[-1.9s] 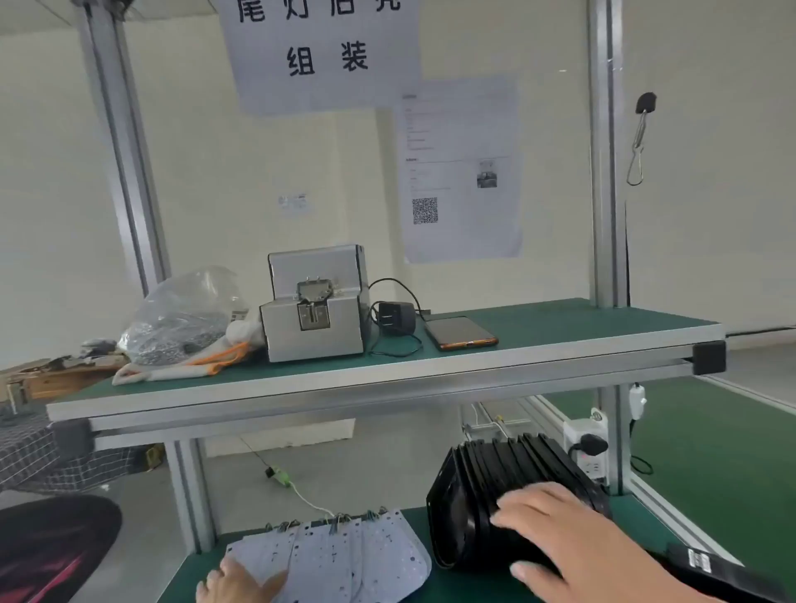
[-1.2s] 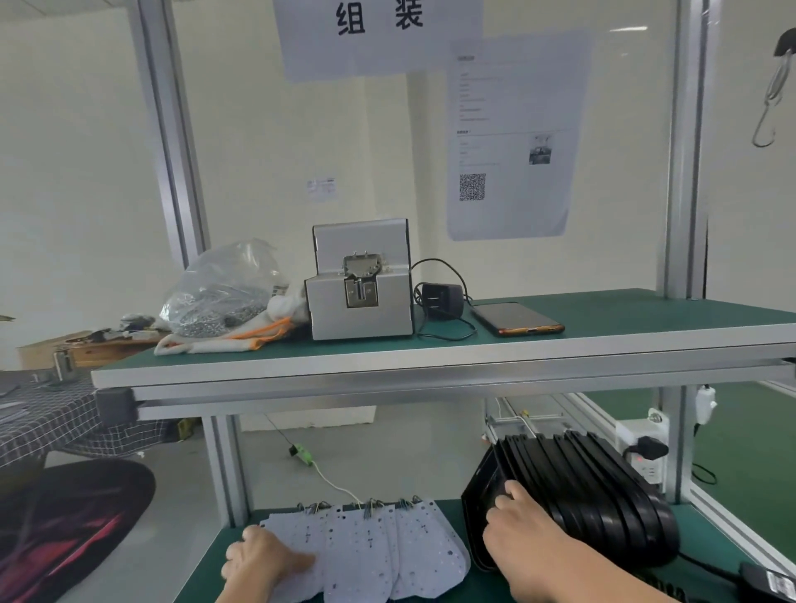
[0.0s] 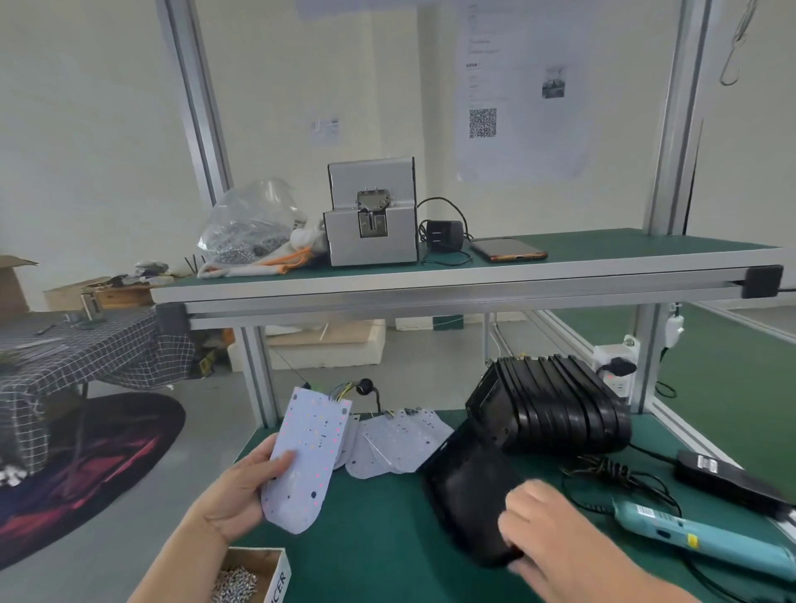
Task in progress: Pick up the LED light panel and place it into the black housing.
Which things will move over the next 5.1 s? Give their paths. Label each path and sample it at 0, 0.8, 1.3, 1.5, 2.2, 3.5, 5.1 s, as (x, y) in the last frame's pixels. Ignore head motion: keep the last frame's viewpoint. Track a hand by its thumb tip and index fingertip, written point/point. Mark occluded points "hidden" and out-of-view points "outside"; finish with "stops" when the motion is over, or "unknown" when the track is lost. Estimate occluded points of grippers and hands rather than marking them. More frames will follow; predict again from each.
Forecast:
white LED light panel with cable: (305, 458) (473, 557) outside (589, 543) (579, 515) (461, 571) hidden
black plastic housing: (473, 495) (496, 596) (496, 596) (496, 596) (496, 596) (496, 596) hidden
left hand: (292, 456)/(309, 436) (400, 472)/(422, 440) (461, 462)/(487, 451) (460, 419)/(476, 407) (469, 381)/(485, 371) (400, 524)/(421, 520) unknown
right hand: (517, 580)/(520, 561) (461, 502)/(456, 514) (488, 513)/(460, 487) outside/(431, 558) (498, 495)/(477, 531) (486, 495)/(474, 508) unknown

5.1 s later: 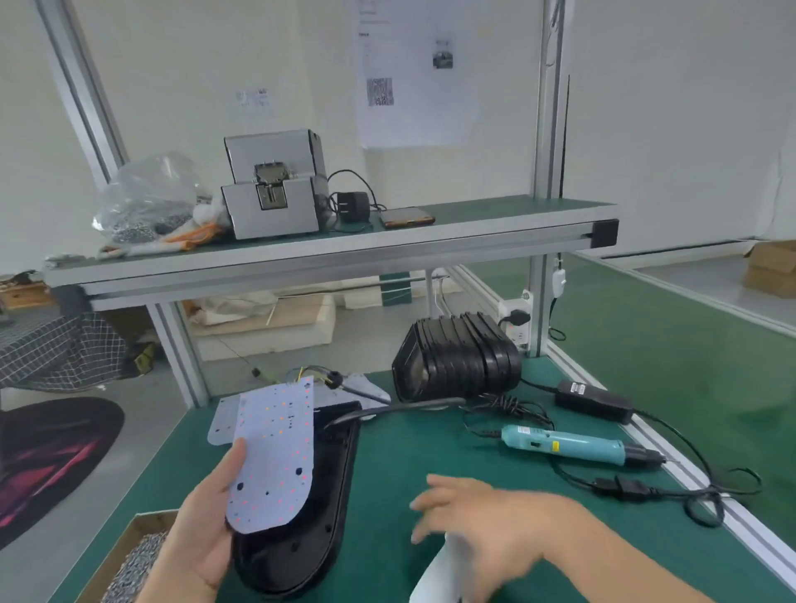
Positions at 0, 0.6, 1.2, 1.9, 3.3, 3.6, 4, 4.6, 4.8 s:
white LED light panel with cable: hidden hidden hidden (328, 457) (366, 544) (368, 579) (357, 559) (377, 601) outside
black plastic housing: hidden hidden hidden (370, 505) (397, 562) (406, 579) (396, 553) (417, 554) (411, 547)

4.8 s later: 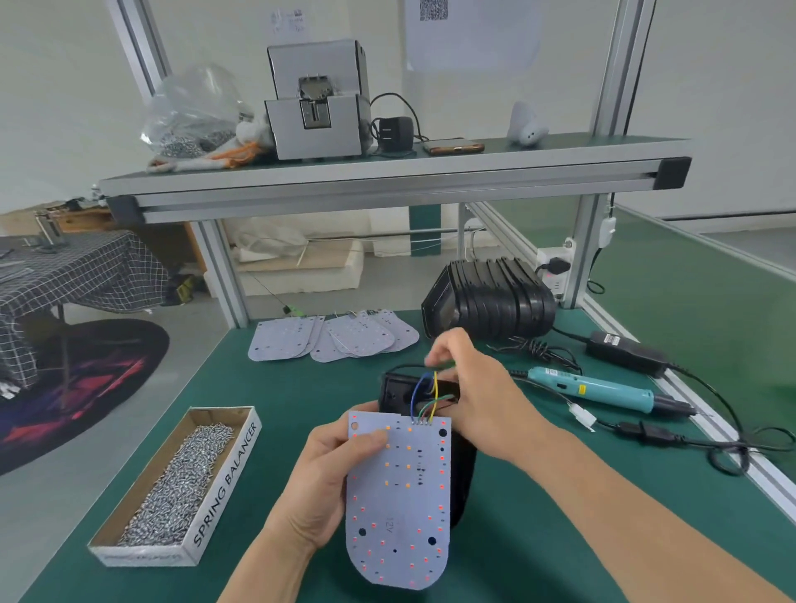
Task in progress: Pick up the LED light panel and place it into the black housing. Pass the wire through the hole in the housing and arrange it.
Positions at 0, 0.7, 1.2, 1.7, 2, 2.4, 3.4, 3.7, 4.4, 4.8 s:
white LED light panel with cable: (398, 499) (411, 496) (413, 501) (411, 477) (394, 467) (365, 472) (401, 419) (405, 430) (374, 417) (402, 437)
black plastic housing: (438, 454) (442, 446) (458, 465) (448, 450) (432, 451) (409, 453) (403, 437) (408, 431) (378, 419) (405, 440)
left hand: (387, 436)/(400, 432) (404, 432)/(420, 427) (403, 437)/(419, 435) (406, 424)/(419, 417) (383, 412)/(399, 405) (364, 403)/(373, 396) (363, 361)/(380, 391) (376, 376)/(378, 348) (353, 382)/(330, 348) (388, 399)/(368, 364)
right hand: (433, 404)/(433, 370) (426, 394)/(433, 382) (449, 397)/(428, 390) (434, 394)/(431, 380) (422, 402)/(399, 395) (423, 372)/(442, 389) (431, 358)/(434, 371) (430, 362)/(433, 374) (441, 439)/(436, 389) (430, 379)/(432, 363)

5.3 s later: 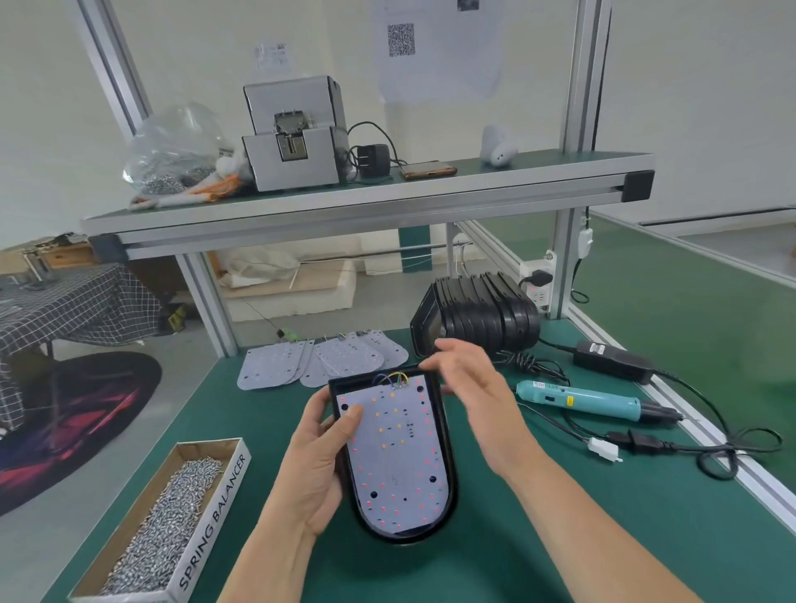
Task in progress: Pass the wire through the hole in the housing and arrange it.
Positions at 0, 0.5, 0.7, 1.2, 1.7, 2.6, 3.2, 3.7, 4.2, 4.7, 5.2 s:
white LED light panel with cable: (393, 454) (392, 471) (398, 476) (384, 468) (393, 461) (400, 463) (392, 467) (399, 480) (382, 480) (370, 467) (370, 470)
black plastic housing: (396, 455) (394, 474) (400, 479) (388, 469) (397, 463) (403, 463) (393, 468) (400, 481) (385, 482) (371, 470) (362, 475)
left hand: (362, 412)/(358, 384) (356, 400)/(374, 391) (369, 405)/(381, 392) (382, 404)/(366, 380) (387, 407)/(370, 379) (390, 405)/(380, 378) (380, 407)/(372, 379) (384, 410)/(373, 391) (380, 411)/(366, 395) (371, 405)/(350, 389) (351, 418)/(340, 400)
right hand: (439, 363)/(425, 368) (409, 434)/(387, 416) (410, 418)/(409, 425) (415, 378)/(415, 380) (421, 395)/(432, 393) (417, 386)/(438, 353) (435, 371)/(412, 357) (419, 422)/(401, 426) (409, 401)/(405, 407) (438, 387)/(413, 373) (392, 440)/(381, 421)

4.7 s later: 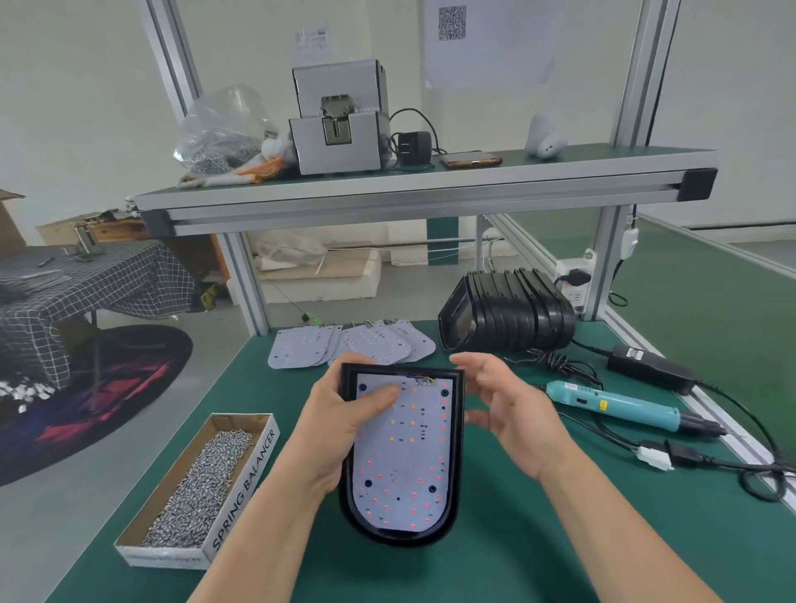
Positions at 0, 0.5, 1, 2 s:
black plastic housing: (402, 455) (393, 459) (359, 454) (361, 436)
left hand: (404, 391)/(385, 374) (384, 402)/(375, 384) (303, 380)/(341, 335) (394, 377)/(395, 371)
right hand: (470, 380)/(445, 364) (421, 428)/(411, 409) (415, 377)/(426, 405) (426, 344)/(421, 362)

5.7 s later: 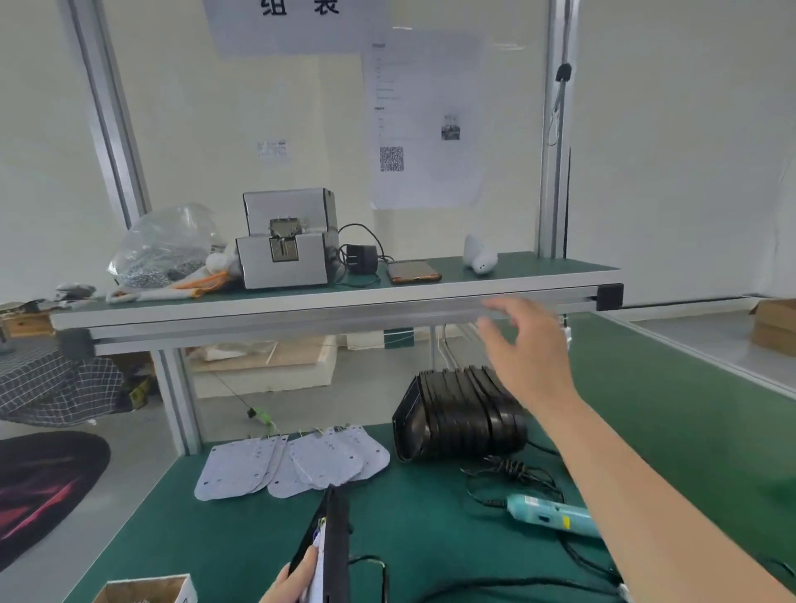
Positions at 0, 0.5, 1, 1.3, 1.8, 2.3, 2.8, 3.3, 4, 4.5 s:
white handheld controller: (479, 255) hidden hidden hidden hidden (536, 256) stops

